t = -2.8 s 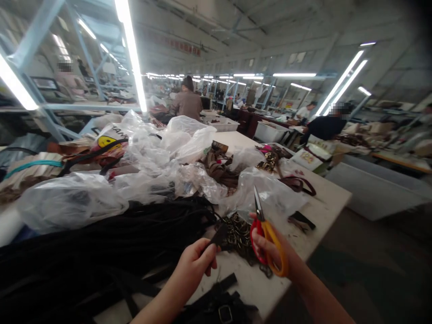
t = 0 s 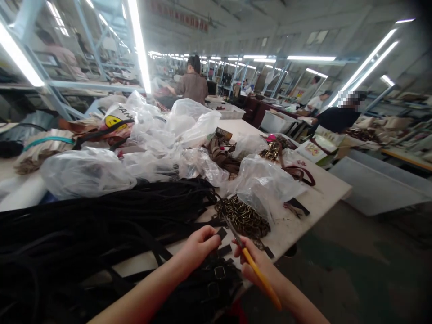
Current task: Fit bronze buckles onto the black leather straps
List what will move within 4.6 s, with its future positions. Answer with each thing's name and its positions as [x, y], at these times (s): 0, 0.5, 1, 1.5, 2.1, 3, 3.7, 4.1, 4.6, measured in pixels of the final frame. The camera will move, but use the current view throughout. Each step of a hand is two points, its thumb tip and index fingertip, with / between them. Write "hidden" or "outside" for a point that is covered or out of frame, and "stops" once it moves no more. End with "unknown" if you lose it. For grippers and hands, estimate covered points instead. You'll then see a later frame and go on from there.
scissors with red and yellow handles: [248, 257] [260, 293] [260, 300] [258, 300] [258, 303] [302, 298] [238, 230] [194, 194] [198, 152]
black leather strap with buckle: [216, 238] [231, 255] [233, 259] [230, 255] [232, 259] [223, 257] hidden hidden hidden
left hand: [223, 237]/[218, 243] [247, 260]/[240, 267] [249, 264]/[246, 271] [243, 260]/[243, 265] [244, 266]/[244, 271] [231, 269]/[227, 249] [230, 248]/[230, 247] [196, 193]/[202, 194] [200, 157]/[202, 154]
right hand: [238, 260]/[233, 241] [265, 314]/[241, 275] [258, 319]/[243, 282] [258, 323]/[242, 282] outside/[245, 289] [295, 290]/[289, 275] [237, 222]/[231, 212] [199, 180]/[199, 172] [205, 159]/[203, 151]

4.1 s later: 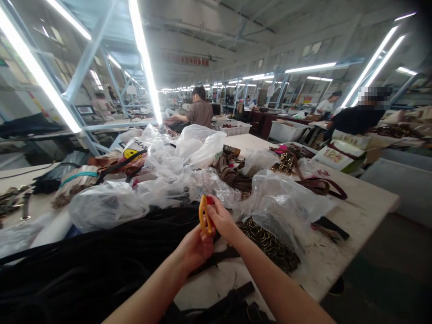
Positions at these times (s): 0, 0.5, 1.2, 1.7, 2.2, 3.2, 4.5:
scissors with red and yellow handles: [205, 219] [207, 173] [207, 190] stops
black leather strap with buckle: hidden hidden [257, 307] outside [253, 315] [244, 323] [244, 323]
black leather strap: hidden hidden hidden hidden hidden [213, 253] [232, 277]
left hand: [207, 218]/[213, 220] [209, 177]/[211, 175] [258, 318]/[256, 308] outside outside [206, 274]/[209, 268] [233, 284]/[230, 286]
right hand: [208, 205]/[208, 195] [214, 180]/[212, 172] [268, 323]/[260, 310] outside [262, 315]/[263, 311] [235, 276]/[231, 251] [254, 251]/[252, 250]

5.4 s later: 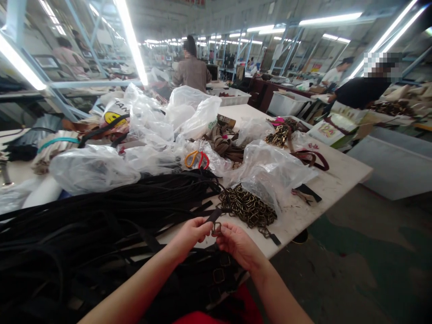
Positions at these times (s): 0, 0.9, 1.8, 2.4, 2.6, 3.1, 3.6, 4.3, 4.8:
black leather strap: [209, 220] [216, 225] [221, 235] [214, 232] [207, 228] [206, 231] [213, 246] [201, 250] [207, 247]
bronze buckle: [216, 229] [232, 223] [220, 235] [212, 230] [206, 227] [207, 231] [211, 246] [216, 245] hidden
left hand: [214, 225]/[211, 232] [217, 225]/[213, 233] [219, 234]/[215, 242] [212, 229]/[208, 238] [205, 228]/[200, 235] [207, 232]/[204, 234] [209, 254]/[210, 248] [168, 229]/[171, 227] [189, 220]/[194, 219]
right hand: [221, 228]/[218, 230] [235, 221]/[231, 216] [221, 230]/[219, 227] [210, 228]/[214, 230] [208, 228]/[213, 230] [210, 231]/[211, 233] [231, 238]/[230, 233] [214, 244]/[211, 245] [224, 209]/[220, 207]

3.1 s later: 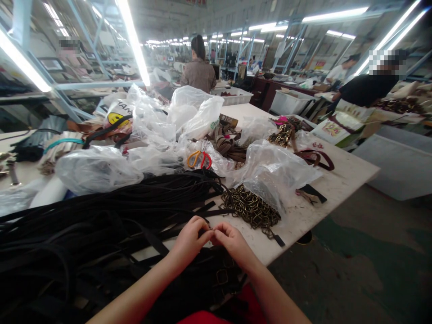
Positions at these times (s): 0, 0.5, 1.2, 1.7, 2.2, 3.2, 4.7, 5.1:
black leather strap: [209, 231] [217, 247] [205, 250] [210, 248] [210, 248] hidden hidden hidden
bronze buckle: [211, 231] [214, 247] [219, 246] hidden hidden hidden hidden hidden
black leather strap: hidden [199, 214] [199, 214] [205, 211] [205, 219] [208, 218] [212, 218] [215, 222]
bronze buckle: hidden hidden hidden hidden hidden [214, 229] [228, 212] [225, 218]
left hand: [210, 232]/[207, 235] [212, 254]/[213, 249] [171, 229]/[174, 227] [192, 221]/[197, 220] [203, 224]/[203, 228] [212, 225]/[211, 232] [213, 221]/[210, 228] [214, 225]/[212, 232]
right hand: [213, 231]/[214, 234] [235, 239]/[234, 233] [217, 245]/[214, 246] [227, 210]/[223, 207] [223, 212]/[221, 213] [217, 226]/[215, 222] [230, 214]/[230, 211] [226, 218]/[227, 216]

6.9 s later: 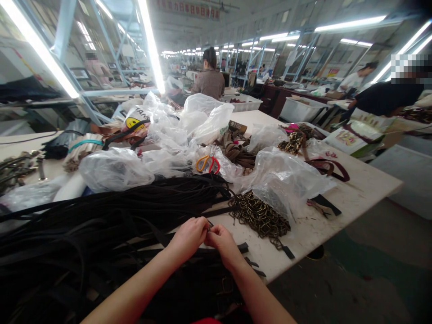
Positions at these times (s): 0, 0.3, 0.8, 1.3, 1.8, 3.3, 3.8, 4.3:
black leather strap: [209, 225] [208, 227] [213, 235] [191, 288] [211, 262] hidden hidden hidden
black leather strap: hidden hidden [202, 219] [202, 219] [218, 230] [218, 221] [223, 219] [226, 225]
bronze buckle: hidden hidden hidden hidden hidden [226, 231] [233, 230] [239, 222]
left hand: [205, 230]/[207, 232] [208, 234]/[209, 231] [207, 242]/[209, 231] [179, 279]/[174, 290] [207, 233]/[205, 227] [222, 231]/[221, 233] [218, 222]/[221, 231] [222, 227]/[221, 234]
right hand: [205, 233]/[211, 234] [208, 233]/[210, 236] [229, 233]/[226, 227] [204, 269]/[207, 277] [221, 248]/[215, 246] [233, 229]/[227, 233] [233, 228]/[234, 225] [241, 222]/[241, 221]

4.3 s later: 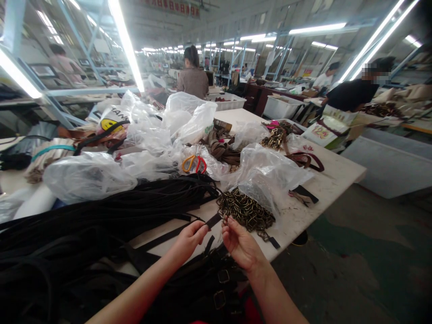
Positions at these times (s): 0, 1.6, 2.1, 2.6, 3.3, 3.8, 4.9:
black leather strap: [207, 226] hidden hidden hidden [200, 229] [198, 232] [190, 280]
bronze buckle: [225, 221] hidden hidden [211, 225] [206, 227] [206, 228] hidden
black leather strap: [164, 238] [164, 238] [164, 238] [164, 238] [164, 238] [164, 238] [178, 252]

